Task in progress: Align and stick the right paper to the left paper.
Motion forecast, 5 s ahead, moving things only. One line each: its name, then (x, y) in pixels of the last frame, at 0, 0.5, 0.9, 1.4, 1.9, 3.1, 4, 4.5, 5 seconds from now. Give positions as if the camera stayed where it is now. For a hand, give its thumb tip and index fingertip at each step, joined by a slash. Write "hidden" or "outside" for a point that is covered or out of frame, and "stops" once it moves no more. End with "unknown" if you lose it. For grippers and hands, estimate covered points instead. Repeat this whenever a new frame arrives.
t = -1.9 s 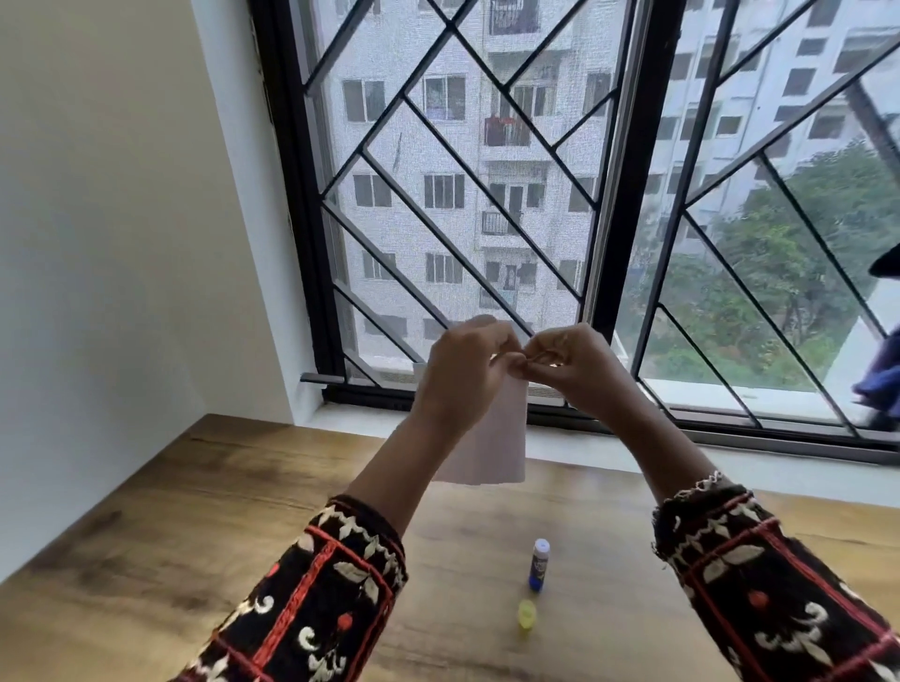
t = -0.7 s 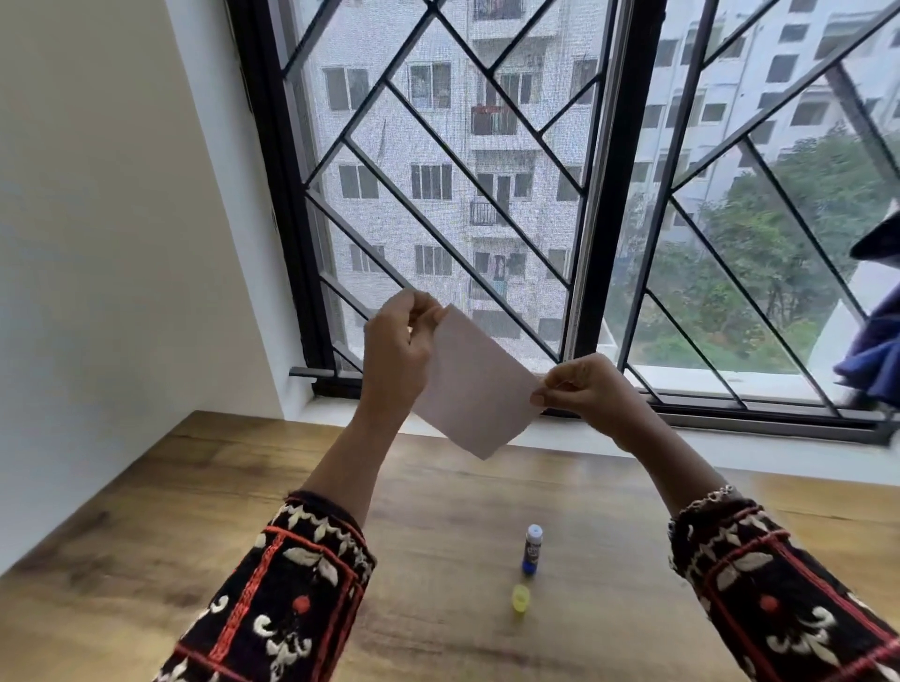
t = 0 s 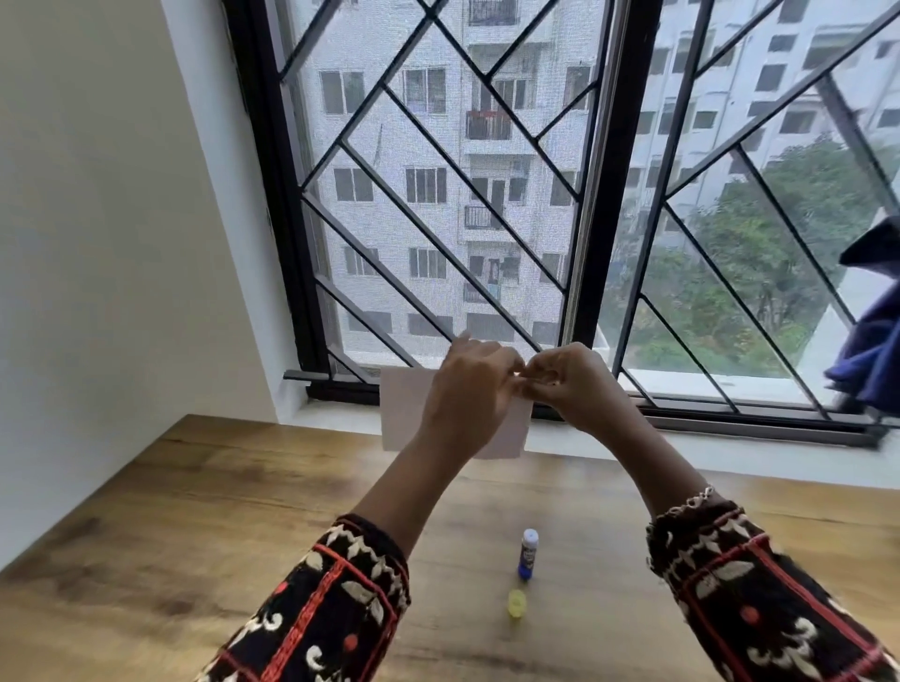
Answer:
white paper sheets glued together: (453, 413) (466, 431) (468, 431) (478, 442) (484, 447) (479, 441) (498, 450) (504, 446) (458, 492)
left hand: (514, 376)/(515, 369) (501, 375)/(505, 379) (477, 371)/(483, 376) (447, 373)/(449, 378) (515, 399)/(508, 392) (518, 413)/(507, 376) (465, 428)/(467, 424) (439, 405)/(434, 414) (393, 446)/(389, 459)
right hand: (514, 389)/(523, 396) (504, 394)/(519, 404) (528, 427)/(524, 425) (536, 405)/(534, 409) (518, 404)/(518, 406) (530, 416)/(528, 413) (555, 409)/(546, 414) (559, 400)/(562, 407) (497, 488)/(504, 461)

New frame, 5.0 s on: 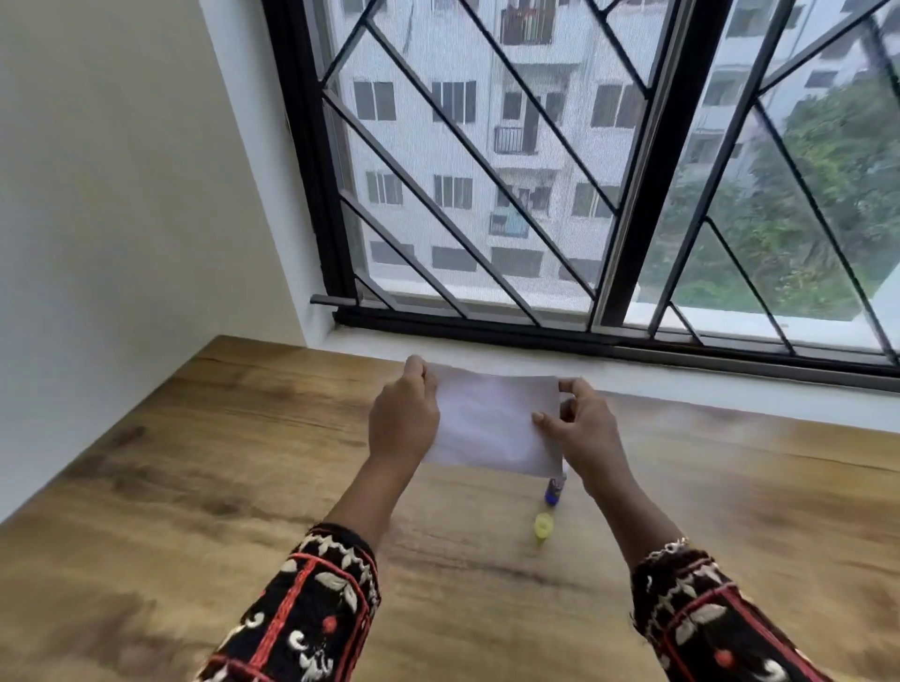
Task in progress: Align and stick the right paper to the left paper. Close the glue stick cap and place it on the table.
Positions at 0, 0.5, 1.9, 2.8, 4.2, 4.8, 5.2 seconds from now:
white paper sheets glued together: (492, 420) (452, 501) (449, 519) stops
blue glue stick: (555, 487) (555, 487) (555, 487) (555, 484) (539, 442) (536, 421) (544, 427)
left hand: (425, 372)/(422, 385) (413, 459)/(400, 447) (455, 524)/(448, 479) (520, 507)/(506, 463) (544, 442)/(555, 424) (541, 425)/(549, 406) (545, 433)/(557, 412)
right hand: (532, 419)/(541, 393) (491, 502)/(496, 450) (480, 567)/(485, 514) (553, 503)/(556, 488) (523, 469)/(518, 457) (520, 454)/(516, 441) (516, 456)/(521, 430)

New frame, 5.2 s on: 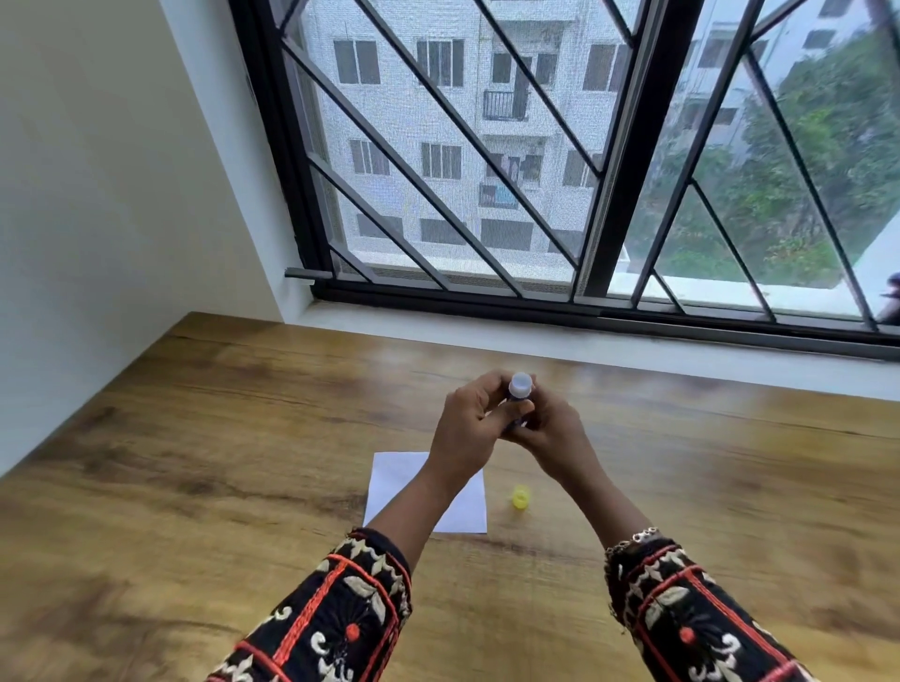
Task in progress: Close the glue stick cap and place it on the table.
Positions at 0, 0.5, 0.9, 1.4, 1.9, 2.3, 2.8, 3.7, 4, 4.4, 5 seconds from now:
blue glue stick: (519, 399) (516, 404) (514, 408) (512, 413) (495, 425) (492, 433) (489, 434) (497, 440) stops
yellow glue stick cap: (520, 498) (520, 498) (520, 498) (520, 498) (520, 498) (521, 497) (541, 444) (523, 431) stops
left hand: (520, 405)/(532, 384) (521, 410)/(526, 397) (522, 416)/(524, 401) (529, 421)/(514, 408) (507, 431)/(499, 419) (505, 440)/(499, 428) (504, 443)/(499, 434) (518, 449)/(518, 430) (520, 446)/(519, 432) stops
right hand: (491, 428)/(497, 402) (492, 431)/(500, 409) (498, 433)/(497, 419) (488, 433)/(499, 414) (542, 500)/(529, 461) (524, 513)/(517, 481) (531, 457)/(522, 429) (522, 432)/(510, 416) (516, 418)/(525, 416) (519, 406)/(534, 425) (523, 436)/(518, 416)

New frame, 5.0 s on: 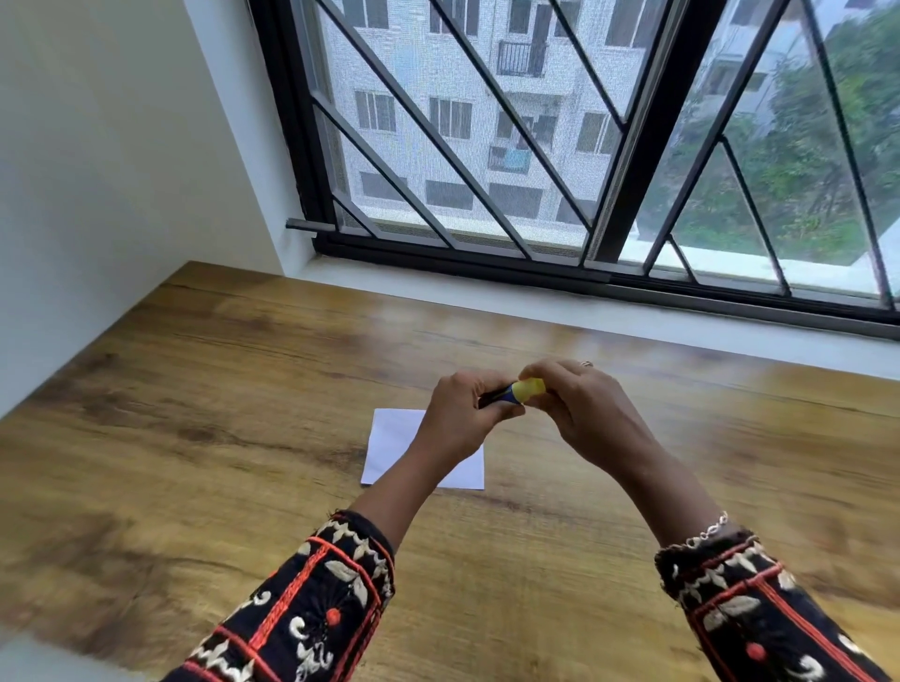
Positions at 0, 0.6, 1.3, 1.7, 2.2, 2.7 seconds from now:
blue glue stick: (499, 397) (502, 408) (541, 406) (539, 436) (534, 459) (536, 458)
yellow glue stick cap: (529, 389) (521, 407) (555, 386) (548, 418) (541, 439) (541, 442)
left hand: (522, 407)/(529, 389) (521, 416)/(529, 400) (504, 418)/(477, 367) (495, 432)/(458, 361) (494, 425)/(452, 358) (492, 419)/(453, 355)
right hand: (527, 395)/(523, 375) (515, 386)/(546, 410) (534, 393)/(554, 391) (530, 426)/(550, 425) (521, 450)/(545, 446) (520, 470)/(545, 435)

